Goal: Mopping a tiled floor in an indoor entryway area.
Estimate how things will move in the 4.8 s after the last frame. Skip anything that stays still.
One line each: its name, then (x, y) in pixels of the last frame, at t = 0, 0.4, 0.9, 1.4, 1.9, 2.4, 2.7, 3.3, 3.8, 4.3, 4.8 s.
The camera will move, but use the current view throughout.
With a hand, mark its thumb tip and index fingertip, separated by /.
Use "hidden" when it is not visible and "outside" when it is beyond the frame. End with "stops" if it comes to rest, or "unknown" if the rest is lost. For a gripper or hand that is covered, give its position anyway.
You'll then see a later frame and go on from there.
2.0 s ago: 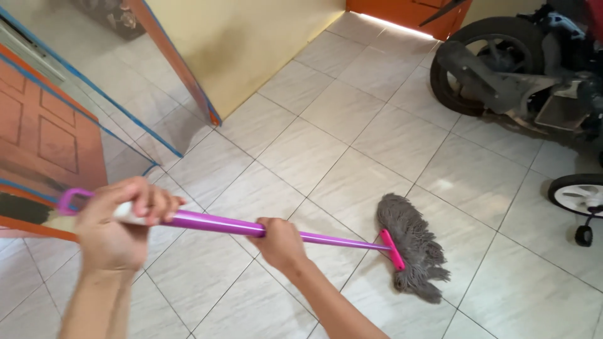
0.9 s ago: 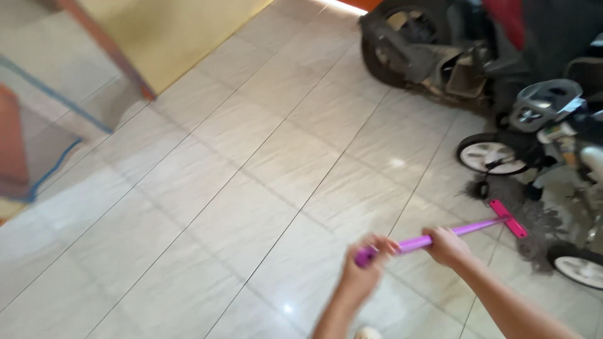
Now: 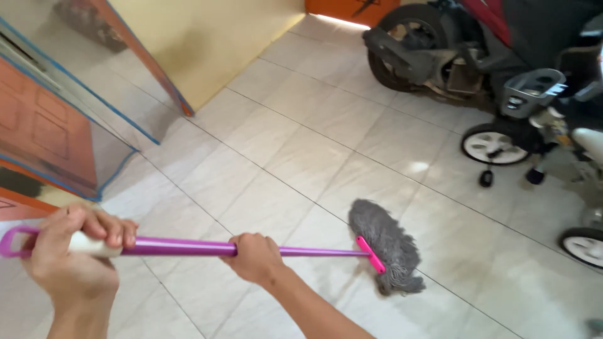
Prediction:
purple-handled string mop: (301, 251) (466, 224) (526, 240) (355, 299) (450, 268) (550, 218) (497, 248) (450, 327) outside outside outside
left hand: (74, 215)/(93, 241) (340, 186)/(348, 200) (437, 269)/(453, 295) (155, 310)/outside (320, 289)/(330, 308) (494, 244)/(507, 270) (373, 272)/(393, 291) (221, 327)/outside (488, 207)/(513, 229) outside outside
right hand: (222, 256)/(232, 259) (379, 227)/(381, 227) (457, 263)/(466, 262) (277, 310)/(291, 309) (376, 277)/(381, 277) (484, 239)/(487, 237) (416, 262)/(422, 258) (352, 331)/(351, 329) (521, 281)/(523, 274) outside outside

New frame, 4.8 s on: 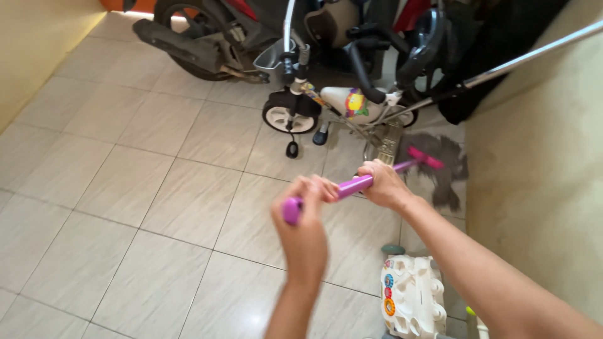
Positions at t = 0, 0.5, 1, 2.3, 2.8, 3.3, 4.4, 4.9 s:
purple-handled string mop: (398, 168) (370, 155) (403, 161) (361, 186) (419, 151) (345, 207) (223, 301) (354, 228)
left hand: (315, 179)/(328, 203) (339, 111)/(351, 134) (416, 134)/(415, 148) (308, 153)/(321, 187) (410, 150)/(412, 168) (279, 170)/(285, 198) outside (251, 246)/(271, 259)
right hand: (355, 180)/(365, 182) (358, 164)/(358, 165) (398, 162)/(397, 160) (358, 193)/(362, 188) (408, 160)/(406, 158) (350, 205)/(354, 203) (205, 312)/(214, 310) (336, 241)/(338, 237)

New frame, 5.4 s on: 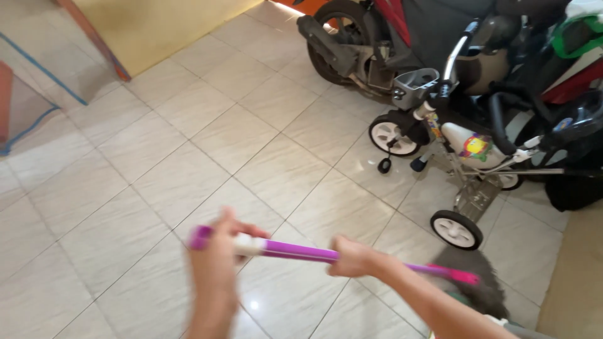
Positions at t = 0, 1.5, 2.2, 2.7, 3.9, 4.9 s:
purple-handled string mop: (413, 267) (135, 281) (131, 229) (220, 149) (123, 185) (67, 221)
left hand: (227, 207)/(247, 231) outside outside (116, 151)/(129, 163) outside outside
right hand: (331, 267)/(337, 256) (119, 292)/(125, 285) (132, 254)/(139, 254) (230, 177)/(235, 174) (106, 191)/(116, 190) (62, 218)/(74, 219)

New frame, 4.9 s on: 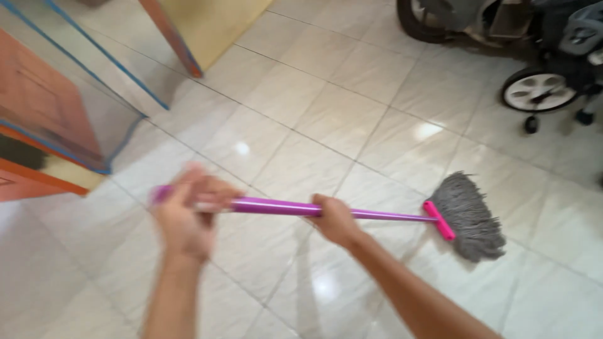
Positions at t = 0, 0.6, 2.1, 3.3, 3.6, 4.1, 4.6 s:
purple-handled string mop: (366, 215) (367, 224) (304, 270) (595, 309) (486, 321) (345, 302) outside
left hand: (196, 169)/(205, 190) (147, 159)/(148, 196) (60, 207)/(60, 226) (532, 327)/outside (342, 321)/(352, 332) (94, 232)/(86, 260) (537, 264)/(531, 289)
right hand: (304, 214)/(314, 213) (285, 221)/(298, 224) (231, 249)/(246, 251) (504, 291)/(517, 296) (404, 297)/(412, 297) (256, 295)/(272, 297) (510, 315)/(517, 322)

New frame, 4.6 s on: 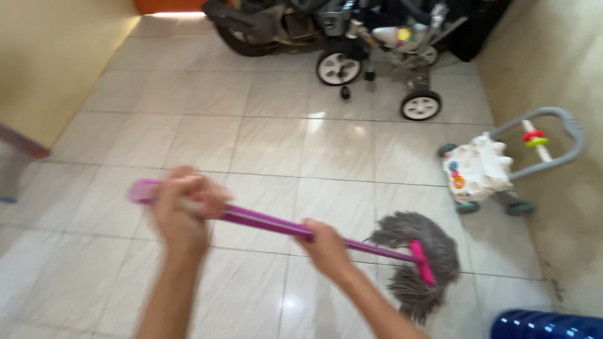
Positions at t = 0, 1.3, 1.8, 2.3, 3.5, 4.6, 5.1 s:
purple-handled string mop: (358, 246) (166, 258) (390, 237) (437, 244) (364, 251) outside (128, 257)
left hand: (191, 179)/(190, 198) outside (236, 180)/(232, 196) (355, 223)/(355, 246) (274, 261)/(284, 274) outside outside
right hand: (293, 235)/(302, 238) (93, 257)/(115, 260) (321, 226)/(329, 230) (372, 252)/(382, 249) (311, 266)/(321, 264) outside (100, 308)/(113, 300)

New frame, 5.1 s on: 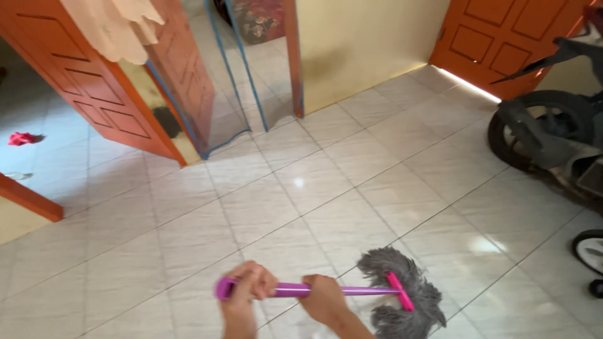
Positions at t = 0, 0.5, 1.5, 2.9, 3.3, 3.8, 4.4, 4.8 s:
purple-handled string mop: (353, 291) (474, 293) (286, 305) (154, 338) (234, 276) (374, 208) (245, 249) (168, 261)
left hand: (258, 270)/(258, 291) (432, 316)/(425, 322) (165, 284)/(167, 301) outside (103, 294)/(108, 318) (331, 215)/(335, 225) (124, 258)/(143, 276) outside/(0, 296)
right hand: (299, 293)/(307, 295) (429, 313)/(436, 306) (227, 307)/(239, 308) outside (192, 303)/(199, 292) (351, 232)/(354, 230) (208, 273)/(214, 268) (110, 294)/(129, 288)

